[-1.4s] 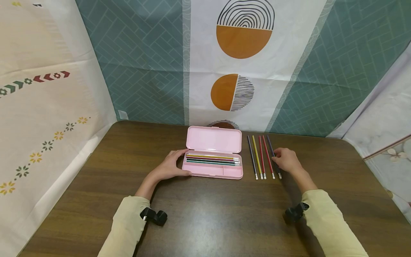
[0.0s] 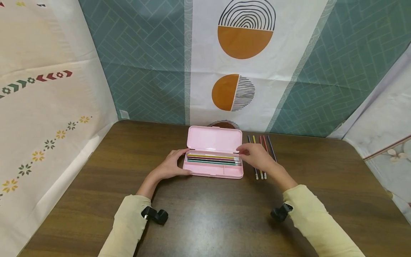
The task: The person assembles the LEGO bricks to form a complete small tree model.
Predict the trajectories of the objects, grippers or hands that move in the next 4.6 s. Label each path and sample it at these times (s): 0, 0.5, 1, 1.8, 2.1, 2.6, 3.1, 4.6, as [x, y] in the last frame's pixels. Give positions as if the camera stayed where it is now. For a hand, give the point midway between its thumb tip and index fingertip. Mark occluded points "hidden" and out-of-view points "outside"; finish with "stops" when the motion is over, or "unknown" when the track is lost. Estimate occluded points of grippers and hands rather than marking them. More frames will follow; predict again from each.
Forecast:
red pencil: [213, 157] [213, 157] [214, 158] [215, 151] [223, 144] [237, 137] [261, 140] [281, 157]
right hand: [237, 154] [220, 158] [218, 159] [220, 156] [224, 150] [236, 143] [258, 143] [281, 156]

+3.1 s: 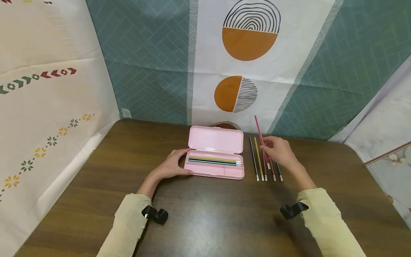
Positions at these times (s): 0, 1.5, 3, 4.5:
red pencil: [263, 142] [282, 159] stops
yellow pencil: [215, 158] [215, 158] [215, 158] [234, 141]
right hand: [260, 145] [282, 158] [218, 158] [235, 144]

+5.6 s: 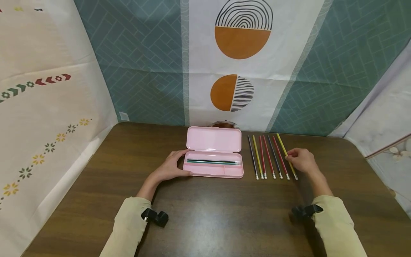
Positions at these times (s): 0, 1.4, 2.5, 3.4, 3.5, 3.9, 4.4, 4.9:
black pencil: [213, 161] [213, 161] [213, 161] [213, 159] [213, 159] [217, 148] [243, 140] [269, 144]
right hand: [287, 157] [274, 149] [214, 159] [211, 161] [212, 160] [216, 151] [242, 139] [267, 142]

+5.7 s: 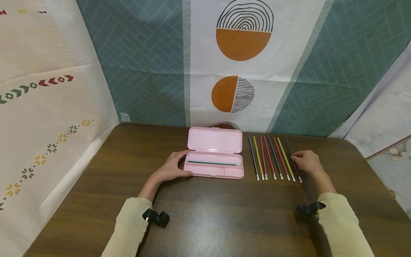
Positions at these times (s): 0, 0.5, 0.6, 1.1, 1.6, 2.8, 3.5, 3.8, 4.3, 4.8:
black pencil: [283, 153] [292, 159] stops
green pencil: [214, 163] [214, 163] [214, 163] [214, 163] [214, 163] [215, 164] [224, 148] [240, 145] [278, 143] [297, 156]

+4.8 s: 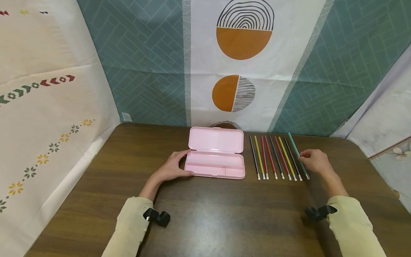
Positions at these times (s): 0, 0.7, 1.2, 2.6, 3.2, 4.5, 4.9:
green pencil: hidden hidden hidden hidden [215, 164] [250, 141] [282, 141]
right hand: [300, 157] [299, 160] [295, 154] [215, 164] [216, 165] [249, 143] [281, 141]

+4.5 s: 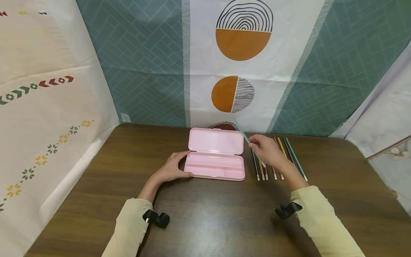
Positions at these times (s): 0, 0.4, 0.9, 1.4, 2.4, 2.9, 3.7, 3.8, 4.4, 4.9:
green pencil: [249, 142] [281, 142] [305, 154] [304, 159] stops
right hand: [248, 143] [280, 142] [305, 153] [304, 158] [301, 152] [261, 143] [239, 131] [237, 134] [225, 162] [218, 167]

